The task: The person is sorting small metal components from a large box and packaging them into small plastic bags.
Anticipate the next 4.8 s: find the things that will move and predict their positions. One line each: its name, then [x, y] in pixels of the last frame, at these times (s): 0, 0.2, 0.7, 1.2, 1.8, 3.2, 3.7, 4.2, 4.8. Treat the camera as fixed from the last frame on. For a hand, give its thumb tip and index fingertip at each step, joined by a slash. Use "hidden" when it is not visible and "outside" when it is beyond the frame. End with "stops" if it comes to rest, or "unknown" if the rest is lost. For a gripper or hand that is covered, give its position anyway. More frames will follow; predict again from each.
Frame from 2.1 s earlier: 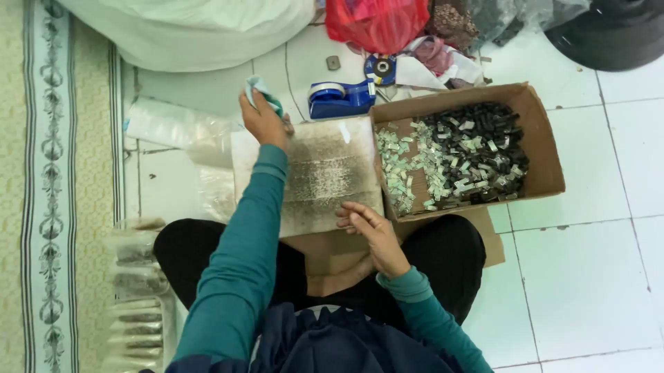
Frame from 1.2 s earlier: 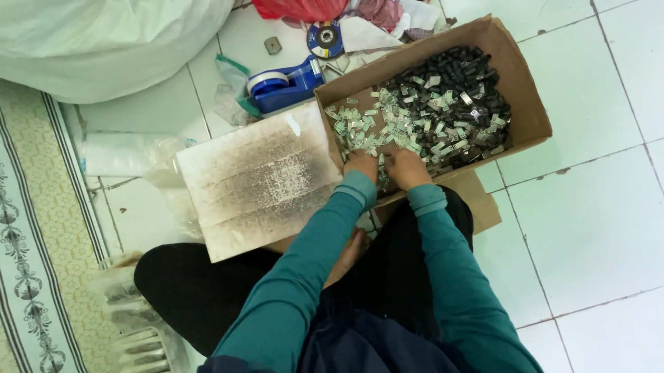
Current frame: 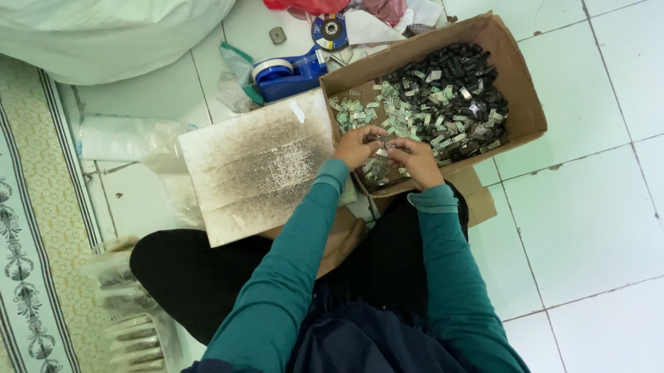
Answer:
handful of small metal plates: [382, 150] [380, 150] [377, 152] [359, 154] [280, 164] stops
left hand: [379, 141]/[385, 132] [381, 148]/[384, 135] [369, 150]/[379, 136] [349, 152]/[358, 135] [283, 143]/[286, 123] [370, 135]/[376, 128] [369, 133]/[378, 127] [371, 136]/[380, 129] [382, 151]/[384, 133]
right hand: [386, 150]/[385, 144] [390, 153]/[387, 145] [396, 156]/[388, 143] [376, 157]/[365, 141] [358, 141]/[345, 125] [391, 152]/[386, 140] [392, 152]/[390, 131] [394, 154]/[389, 133] [394, 160]/[386, 133]

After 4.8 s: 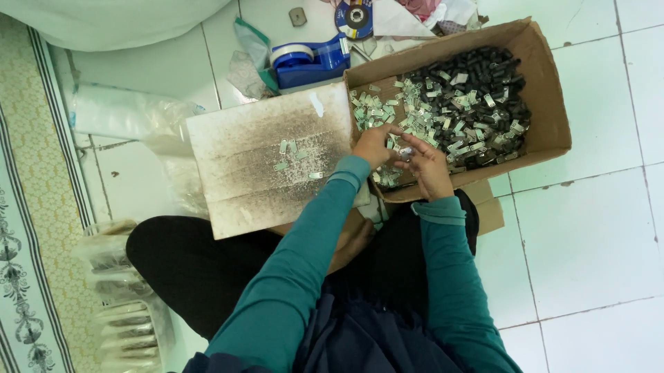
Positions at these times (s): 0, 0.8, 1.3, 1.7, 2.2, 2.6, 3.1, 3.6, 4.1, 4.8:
handful of small metal plates: [399, 149] [312, 151] [309, 155] hidden hidden hidden hidden hidden hidden hidden
handful of small metal plates: hidden hidden hidden hidden hidden hidden [400, 139] [399, 137] [396, 140] [383, 145]
left hand: [398, 152]/[402, 132] [294, 155]/[297, 142] [397, 155]/[404, 147] [389, 173]/[387, 165] [390, 167]/[388, 170] [388, 163]/[388, 172] [395, 139]/[395, 126] [391, 142]/[394, 125] [385, 139]/[394, 124] [375, 142]/[383, 129]
right hand: [412, 163]/[405, 133] [339, 165]/[314, 140] [417, 150]/[410, 140] [401, 170]/[397, 166] [401, 165]/[403, 176] [400, 167]/[403, 176] [407, 147]/[406, 136] [414, 139]/[412, 134] [414, 139]/[410, 136] [391, 145]/[388, 143]

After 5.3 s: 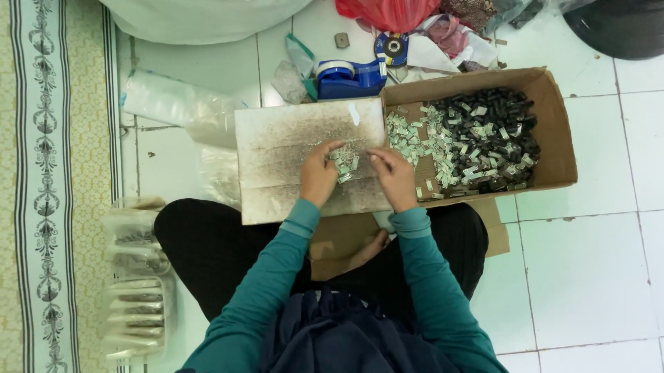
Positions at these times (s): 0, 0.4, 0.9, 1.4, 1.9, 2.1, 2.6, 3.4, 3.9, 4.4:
handful of small metal plates: hidden hidden hidden hidden hidden [416, 169] [424, 155] [403, 159] [334, 164] [314, 168]
left hand: [327, 162]/[341, 141] [404, 176]/[412, 175] [401, 175]/[401, 172] [399, 179]/[398, 181] [400, 175]/[399, 181] [406, 163]/[406, 167] [416, 144]/[416, 144] [394, 148]/[393, 148] [317, 164]/[317, 162] [294, 174]/[301, 164]
right hand: [372, 156]/[367, 149] [410, 179]/[413, 170] [406, 186]/[405, 189] [408, 187]/[405, 191] [414, 182]/[411, 185] [416, 168]/[417, 168] [439, 156]/[437, 157] [417, 155]/[416, 158] [358, 157]/[356, 151] [331, 171]/[325, 149]

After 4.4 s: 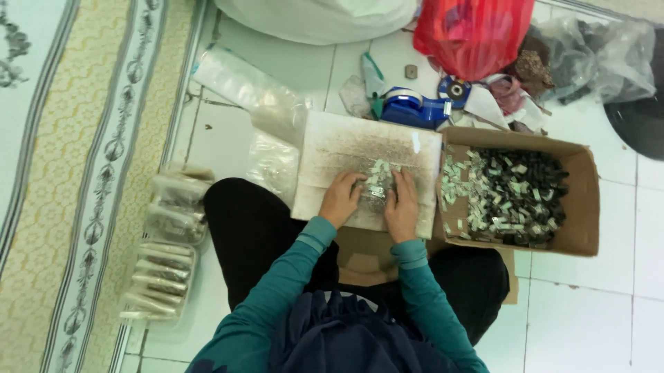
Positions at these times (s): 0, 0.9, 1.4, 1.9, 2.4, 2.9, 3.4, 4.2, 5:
stack of clear plastic bags: [272, 164] [286, 156] [281, 148] [242, 146] [281, 161] [271, 150] stops
clear plastic bag: hidden hidden [267, 143] [206, 142] [247, 205] [289, 254] [309, 233] [361, 236] [382, 183]
left hand: [359, 184]/[366, 177] [269, 164]/[253, 145] [263, 148]/[262, 141] [201, 162]/[197, 151] [244, 183]/[232, 156] [291, 253]/[317, 229] [317, 204]/[306, 177] [349, 217]/[366, 209] [361, 188]/[370, 186]
right hand: [392, 190]/[394, 169] [281, 182]/[286, 182] [282, 181]/[288, 182] [293, 185]/[301, 183] [313, 191]/[309, 181] [344, 200]/[352, 164] [334, 218]/[347, 179] [381, 207]/[386, 185] [407, 167]/[409, 164]

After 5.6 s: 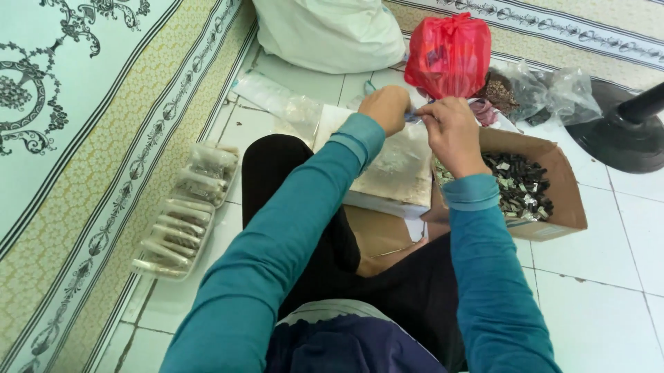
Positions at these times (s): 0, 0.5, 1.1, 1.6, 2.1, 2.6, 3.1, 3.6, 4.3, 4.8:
clear plastic bag: [405, 145] [405, 98] [395, 84] [394, 57] [402, 52] [431, 55] [405, 62] [400, 66] [413, 77] [395, 62]
left hand: [400, 113]/[398, 118] [411, 80]/[407, 76] [375, 58]/[383, 56] [377, 46]/[390, 38] [392, 47]/[403, 44] [420, 50]/[428, 45] [397, 46]/[402, 36] [390, 48]/[398, 50] [400, 65]/[409, 65] [386, 49]/[399, 44]
right hand: [423, 116]/[419, 113] [425, 82]/[427, 88] [425, 100]/[424, 94] [383, 143]/[381, 138] [429, 97]/[425, 94] [431, 61]/[431, 53] [445, 33]/[444, 28] [378, 147]/[379, 145] [431, 54]/[432, 46] [397, 123]/[394, 120]

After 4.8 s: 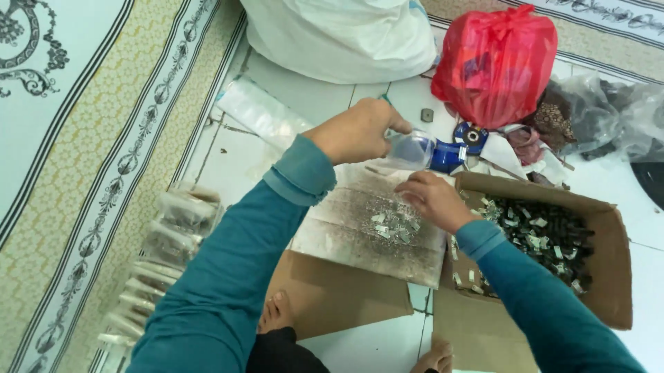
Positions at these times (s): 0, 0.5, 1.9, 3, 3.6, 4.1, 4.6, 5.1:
clear plastic bag: [403, 155] [400, 153] [393, 159] [413, 166] [382, 169] [408, 183] [398, 171] [398, 190]
left hand: [390, 139]/[411, 126] [381, 154]/[402, 133] [374, 157]/[392, 143] [384, 169]/[404, 147] [369, 167]/[376, 151] [379, 182]/[386, 176] [375, 174]/[383, 161] [379, 185]/[380, 177]
right hand: [404, 195]/[402, 190] [396, 208]/[398, 202] [382, 220]/[383, 218] [384, 220]/[380, 211] [400, 213]/[400, 208] [453, 165]/[449, 159] [388, 227]/[387, 221] [420, 182]/[414, 177]

